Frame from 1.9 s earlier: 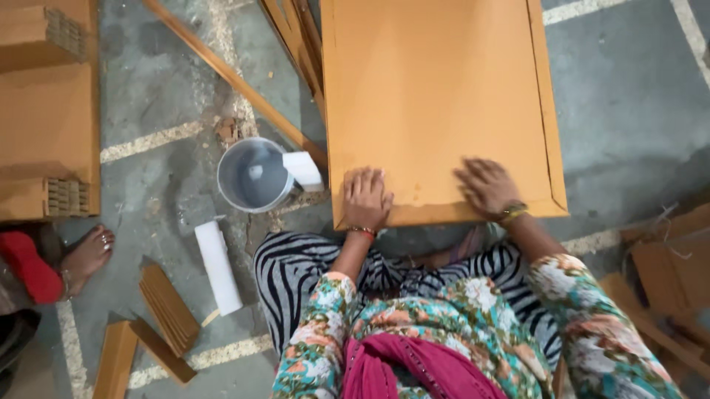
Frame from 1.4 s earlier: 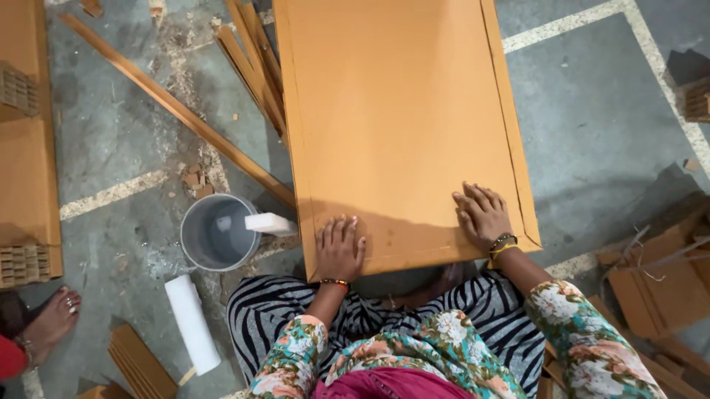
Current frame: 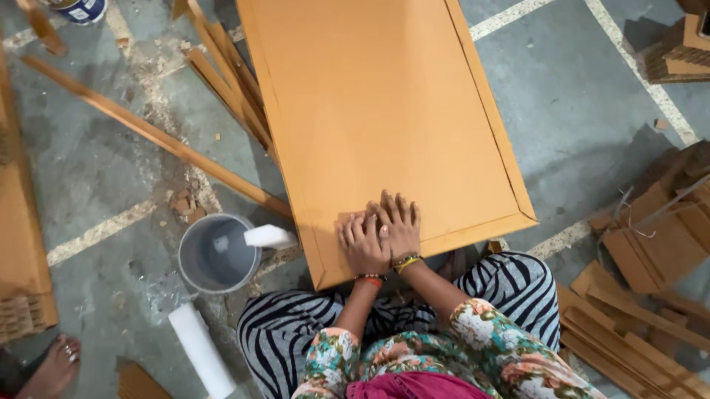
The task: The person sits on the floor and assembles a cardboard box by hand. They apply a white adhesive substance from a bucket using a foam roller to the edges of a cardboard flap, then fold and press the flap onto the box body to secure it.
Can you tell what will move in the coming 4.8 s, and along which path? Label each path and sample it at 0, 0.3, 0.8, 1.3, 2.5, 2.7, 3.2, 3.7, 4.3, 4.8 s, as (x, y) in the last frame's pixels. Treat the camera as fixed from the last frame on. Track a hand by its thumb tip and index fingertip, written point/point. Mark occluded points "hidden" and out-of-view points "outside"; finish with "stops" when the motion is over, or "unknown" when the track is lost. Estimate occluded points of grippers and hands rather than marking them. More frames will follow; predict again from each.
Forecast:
left hand: (385, 228)/(373, 215) (388, 231)/(373, 214) (29, 358)/(27, 354) (299, 193)/(299, 175) (372, 245)/(364, 226) (353, 245)/(337, 228) (351, 236)/(341, 221) (365, 241)/(344, 223) (380, 229)/(364, 216) (380, 228)/(365, 214)
right hand: (378, 229)/(377, 203) (379, 227)/(376, 200) (462, 199)/(470, 174) (416, 221)/(420, 196) (447, 219)/(443, 198) (483, 208)/(483, 186) (481, 199)/(480, 180) (398, 225)/(410, 189) (375, 233)/(367, 204) (371, 236)/(368, 206)

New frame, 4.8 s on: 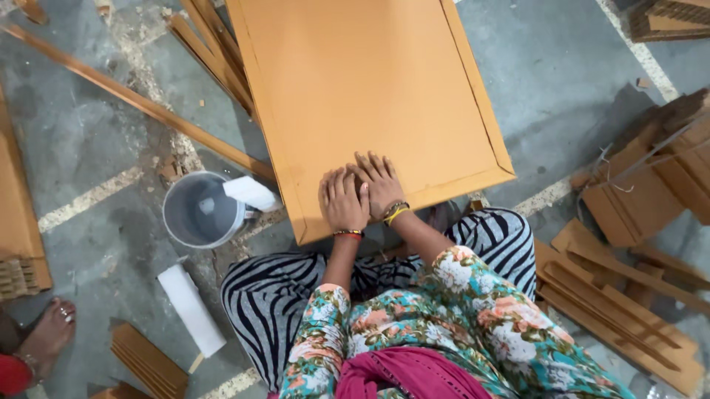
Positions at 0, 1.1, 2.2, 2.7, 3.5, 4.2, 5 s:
left hand: (365, 185)/(350, 173) (359, 217)/(338, 197) (361, 230)/(354, 195) (356, 255)/(352, 216) (356, 260)/(353, 221) (374, 253)/(358, 210) (366, 247)/(353, 198)
right hand: (358, 194)/(353, 164) (419, 174)/(421, 150) (380, 241)/(361, 207) (423, 230)/(396, 199) (425, 236)/(400, 205) (396, 242)/(373, 203) (381, 229)/(358, 200)

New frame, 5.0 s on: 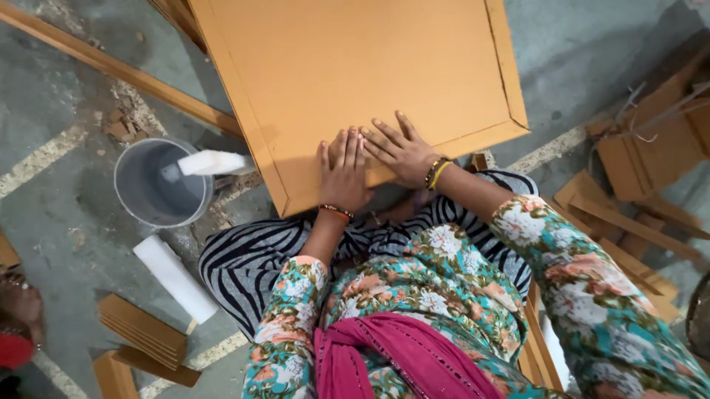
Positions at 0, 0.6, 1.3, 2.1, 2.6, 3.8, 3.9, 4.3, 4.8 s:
left hand: (372, 192)/(359, 137) (368, 193)/(359, 146) (369, 192)/(357, 144) (379, 167)/(365, 130) (384, 177)/(362, 129) (359, 182)/(358, 162) (362, 189)/(357, 161) (356, 198)/(360, 156) (357, 205)/(356, 166)
right hand: (389, 172)/(364, 139) (464, 163)/(449, 116) (466, 163)/(446, 114) (402, 155)/(379, 129) (404, 165)/(372, 136) (454, 130)/(453, 100) (465, 122)/(481, 93) (513, 115)/(515, 121) (511, 128)/(509, 134)

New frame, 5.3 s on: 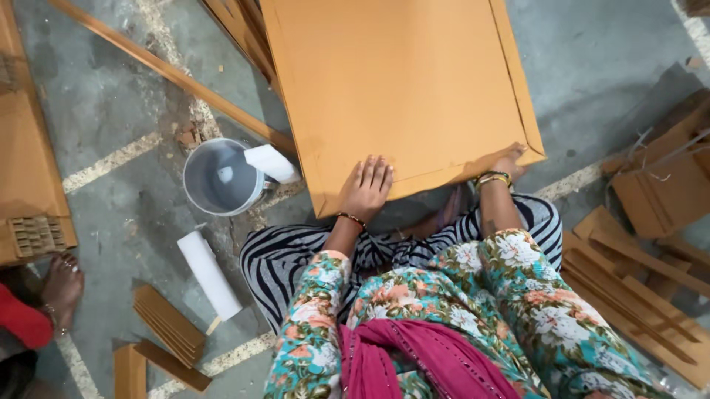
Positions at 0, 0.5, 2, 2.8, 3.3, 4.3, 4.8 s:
left hand: (384, 189)/(388, 167) (385, 183)/(390, 163) (396, 204)/(377, 160) (377, 179)/(368, 156) (376, 179)/(362, 159) (368, 169)/(357, 155) (369, 170)/(359, 154)
right hand: (523, 140)/(523, 152) (493, 151)/(496, 164) (387, 171)/(398, 133) (449, 135)/(456, 107) (457, 132)/(467, 104) (363, 175)/(362, 145) (361, 171)/(362, 143)

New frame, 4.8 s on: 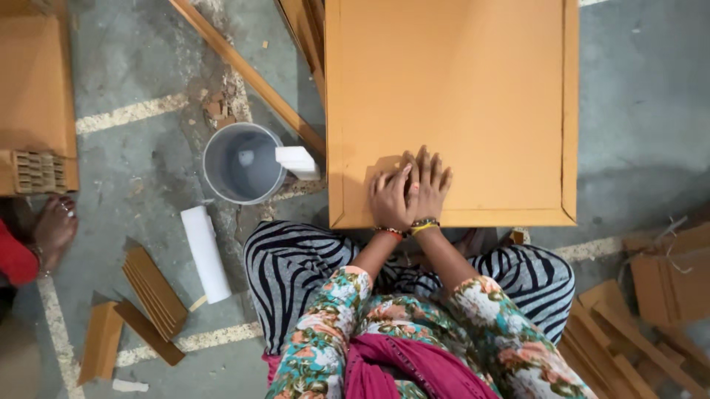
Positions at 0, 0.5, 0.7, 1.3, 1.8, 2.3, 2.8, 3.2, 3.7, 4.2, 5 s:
left hand: (415, 185)/(408, 166) (426, 187)/(416, 166) (431, 178)/(420, 159) (426, 177)/(416, 159) (455, 191)/(439, 162) (456, 177)/(447, 161) (442, 179)/(433, 155) (453, 181)/(443, 162) (449, 181)/(439, 161) (449, 178)/(439, 159) (452, 168)/(439, 153)
right hand: (403, 182)/(411, 153) (521, 185)/(527, 157) (531, 179)/(534, 152) (535, 169)/(533, 145) (414, 179)/(414, 153) (416, 171)/(415, 142) (478, 185)/(473, 159) (572, 176)/(573, 150) (562, 167)/(571, 139) (429, 173)/(441, 141) (434, 172)/(434, 146)

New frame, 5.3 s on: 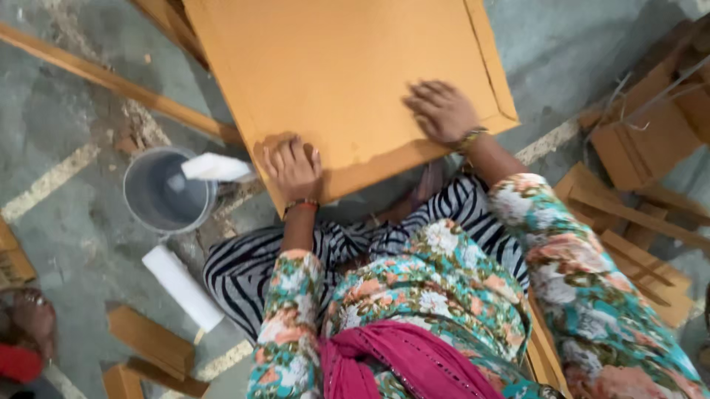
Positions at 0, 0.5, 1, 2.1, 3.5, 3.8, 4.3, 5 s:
narrow cardboard strip: (638, 222) (638, 222) (638, 222) (638, 222) (638, 222) (613, 218) (565, 273) (577, 270)
stack of cardboard strips: (632, 272) (632, 272) (632, 272) (632, 272) (632, 272) (632, 272) (565, 275) (554, 268)
left hand: (316, 150)/(295, 138) (321, 148)/(308, 139) (312, 141)/(302, 131) (324, 128)/(302, 114) (328, 159)/(311, 134) (590, 283)/(618, 243) outside (333, 146)/(317, 112)
right hand: (417, 116)/(406, 96) (430, 91)/(429, 68) (388, 100)/(400, 73) (306, 135)/(297, 111) (559, 185)/(580, 175) (564, 212)/(574, 204) (541, 242)/(541, 243) (551, 206)/(551, 206)

